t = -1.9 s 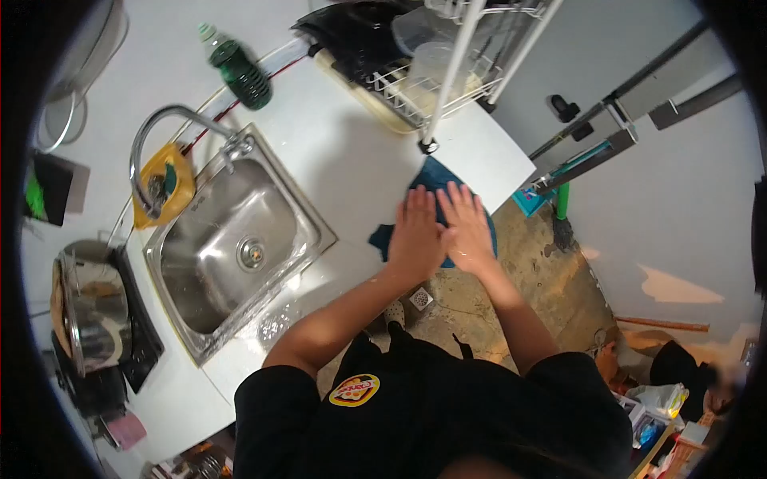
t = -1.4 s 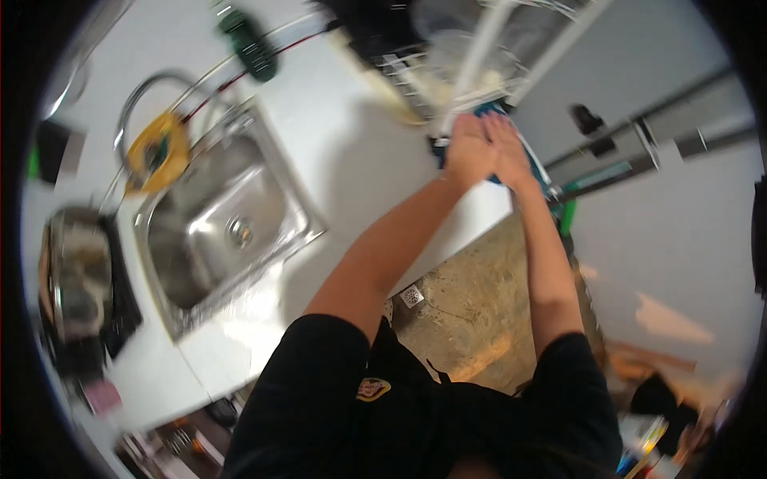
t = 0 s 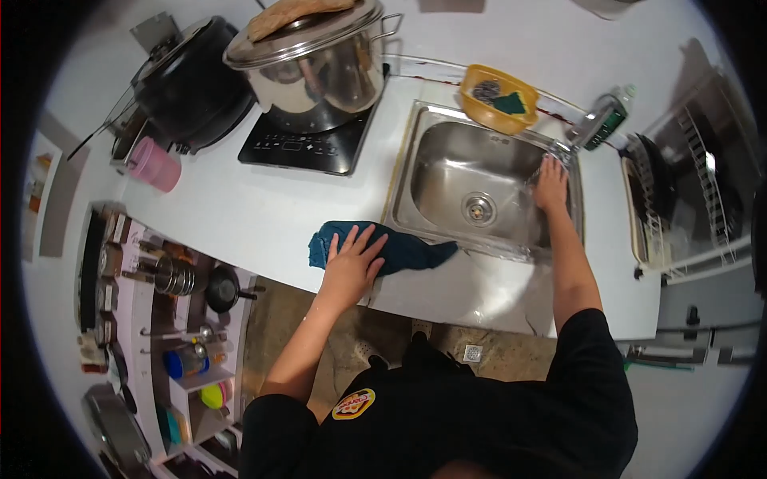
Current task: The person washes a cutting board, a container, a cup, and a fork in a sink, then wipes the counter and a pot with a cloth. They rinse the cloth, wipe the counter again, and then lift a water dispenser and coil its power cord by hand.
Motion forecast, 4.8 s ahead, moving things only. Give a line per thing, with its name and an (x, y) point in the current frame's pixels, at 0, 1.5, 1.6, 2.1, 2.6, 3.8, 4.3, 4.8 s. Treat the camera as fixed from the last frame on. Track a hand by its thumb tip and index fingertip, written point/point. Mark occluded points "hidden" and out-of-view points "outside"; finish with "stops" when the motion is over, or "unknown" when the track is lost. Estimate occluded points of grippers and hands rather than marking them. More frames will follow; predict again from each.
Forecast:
dark teal cloth: (378, 248) (210, 178) (229, 182) (257, 129) (275, 105) (188, 209) (327, 238) (216, 177)
left hand: (381, 261)/(383, 237) (224, 182)/(215, 165) (243, 193)/(237, 171) (259, 120)/(258, 108) (284, 107)/(290, 97) (197, 202)/(185, 190) (339, 265)/(341, 229) (232, 177)/(221, 159)
right hand: (533, 185)/(548, 158) (222, 194)/(218, 182) (242, 203)/(239, 195) (233, 178)/(231, 148) (235, 196)/(235, 170) (245, 262)/(243, 251) (275, 250)/(280, 240) (241, 226)/(240, 216)

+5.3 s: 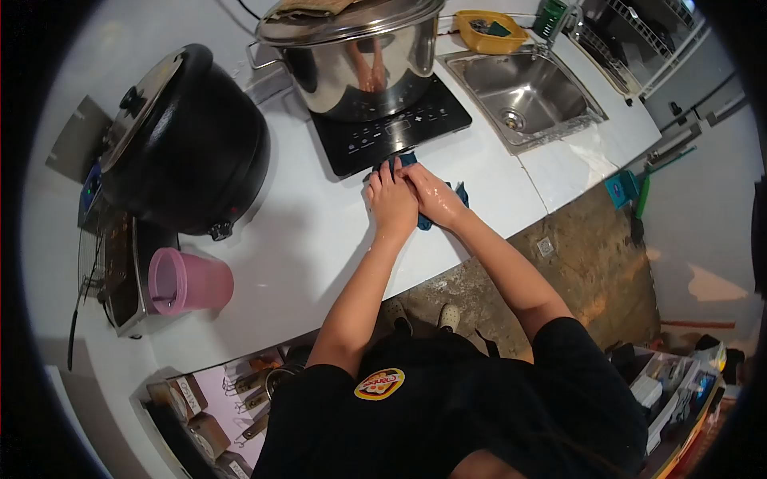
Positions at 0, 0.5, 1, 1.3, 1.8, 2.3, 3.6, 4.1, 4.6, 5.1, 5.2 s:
dark teal cloth: (413, 189) (468, 168) (432, 51) (444, 64) (466, 88) (371, 211) (499, 235) (300, 284) (202, 284) (408, 249) (465, 251)
pink plastic pitcher: (191, 283) (191, 283) (191, 283) (191, 283) (191, 283) (191, 283) (459, 186) (487, 176) stops
left hand: (408, 192)/(398, 167) (461, 209)/(463, 184) (461, 170)/(464, 161) (454, 167)/(456, 156) (469, 188)/(473, 180) (310, 264)/(300, 249) (494, 228)/(483, 220) (308, 287)/(303, 281) (210, 282)/(197, 280) (431, 271)/(414, 248) (485, 269)/(474, 245)
right hand: (411, 196)/(406, 182) (463, 196)/(477, 160) (423, 74)/(425, 52) (412, 61)/(405, 51) (466, 99)/(470, 81) (358, 236)/(345, 206) (511, 260)/(496, 248) (324, 306)/(296, 289) (215, 290)/(198, 279) (407, 270)/(401, 247) (463, 265)/(461, 246)

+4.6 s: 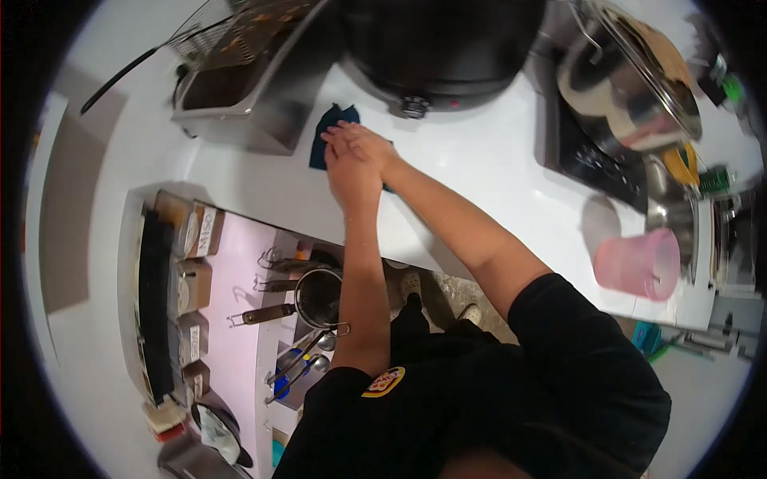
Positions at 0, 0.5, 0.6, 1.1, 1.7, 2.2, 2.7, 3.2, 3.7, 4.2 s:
dark teal cloth: (338, 138) (570, 269) (594, 301) (674, 341) (719, 280) (690, 231) (677, 211) (674, 214) (716, 274) (660, 260)
yellow sponge tray: (681, 164) (681, 164) (681, 164) (681, 164) (681, 164) (681, 164) (681, 164) (681, 164) (683, 165) (704, 259)
left hand: (359, 144)/(341, 130) (571, 298)/(577, 272) (594, 324)/(603, 301) (673, 325)/(671, 340) (725, 284)/(727, 281) (691, 241)/(689, 240) (671, 228)/(665, 222) (672, 229)/(667, 219) (728, 244)/(722, 241) (662, 249)/(663, 237)
right hand: (342, 154)/(331, 130) (553, 282)/(562, 261) (581, 308)/(591, 294) (685, 343)/(688, 341) (726, 280)/(726, 255) (692, 217)/(689, 213) (683, 198)/(679, 211) (686, 191)/(673, 195) (689, 180)/(684, 170) (714, 279)/(709, 272)

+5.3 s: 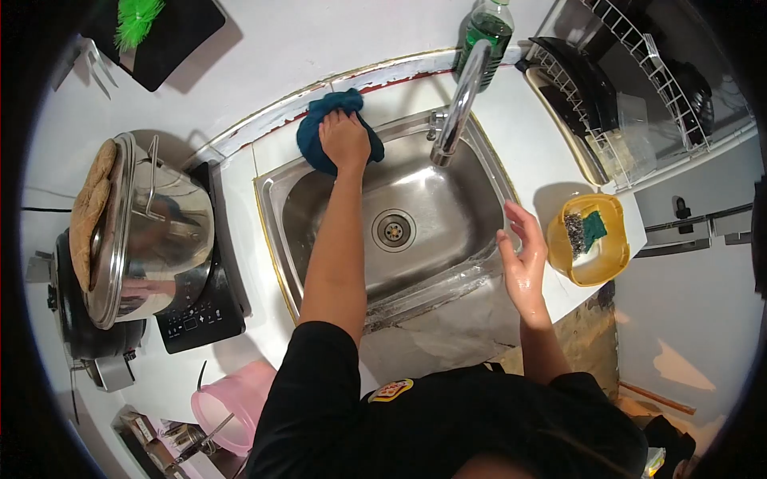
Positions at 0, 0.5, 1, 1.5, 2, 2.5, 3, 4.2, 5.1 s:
dark teal cloth: (338, 129) (433, 35) (472, 55) (417, 93) (296, 152) (354, 108) (382, 117) (296, 306) (396, 112)
green dish soap bottle: (484, 43) (488, 41) (543, 81) (560, 104) stops
left hand: (351, 107)/(333, 111) (424, 31)/(426, 40) (487, 70)/(489, 54) (424, 105)/(429, 87) (272, 146)/(267, 139) (369, 104)/(345, 105) (370, 135)/(365, 113) (301, 291)/(265, 284) (396, 113)/(400, 97)
right hand: (505, 232)/(510, 204) outside (558, 32)/(574, 33) (580, 60)/(600, 48) (345, 162)/(335, 142) (399, 127)/(398, 110) (365, 128)/(360, 106) (367, 181)/(359, 172) (431, 138)/(435, 124)

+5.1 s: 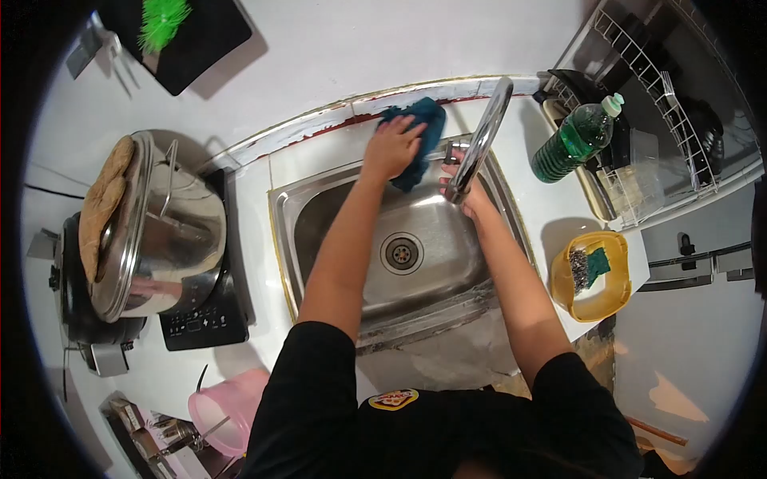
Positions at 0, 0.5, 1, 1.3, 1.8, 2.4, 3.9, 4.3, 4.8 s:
dark teal cloth: (413, 138) (294, 256) (442, 267) (483, 168) (448, 263) (350, 187) (401, 229) (336, 220) (407, 309)
left hand: (414, 139)/(418, 123) (302, 272)/(296, 250) (441, 233)/(447, 221) (493, 178)/(491, 165) (454, 235)/(451, 219) (342, 198)/(345, 182) (451, 247)/(450, 223) (342, 248)/(347, 228) (406, 305)/(397, 304)
right hand: (446, 166)/(450, 152) (423, 183)/(417, 202) (414, 217)/(421, 221) (452, 199)/(452, 198) (409, 207)/(416, 209) (393, 209)/(400, 216) (410, 210)/(412, 211) (382, 246)/(385, 243) (405, 206)/(406, 210)

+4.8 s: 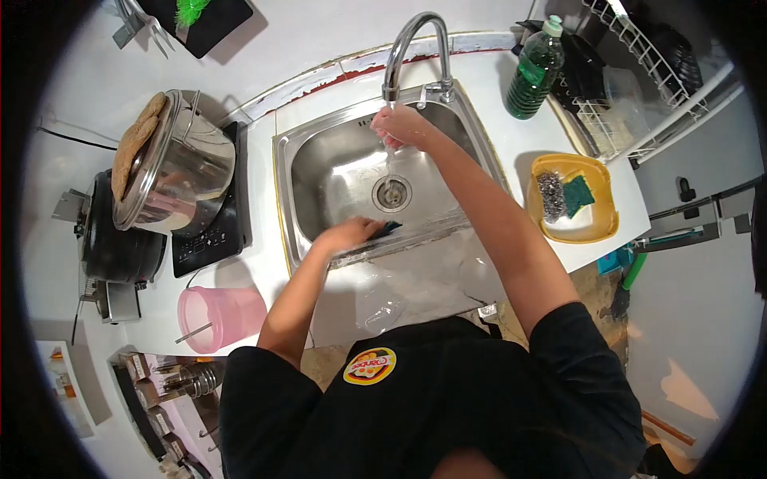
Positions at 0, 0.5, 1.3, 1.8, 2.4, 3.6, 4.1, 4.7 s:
dark teal cloth: (382, 229) (418, 175) (385, 203) (391, 150) hidden (352, 230) (413, 142) (382, 164)
left hand: (379, 221)/(376, 227) (422, 129)/(410, 137) (399, 139)/(401, 149) (383, 148)/(411, 153) (412, 144)/(407, 148) (358, 228)/(352, 225) (413, 137)/(421, 128) (377, 136)/(394, 133)
right hand: (371, 127)/(375, 132) (421, 107)/(422, 122) (398, 137)/(387, 148) (388, 87)/(380, 100) (413, 144)/(404, 147) (365, 120)/(368, 133) (402, 160)/(417, 115) (387, 161)/(370, 156)

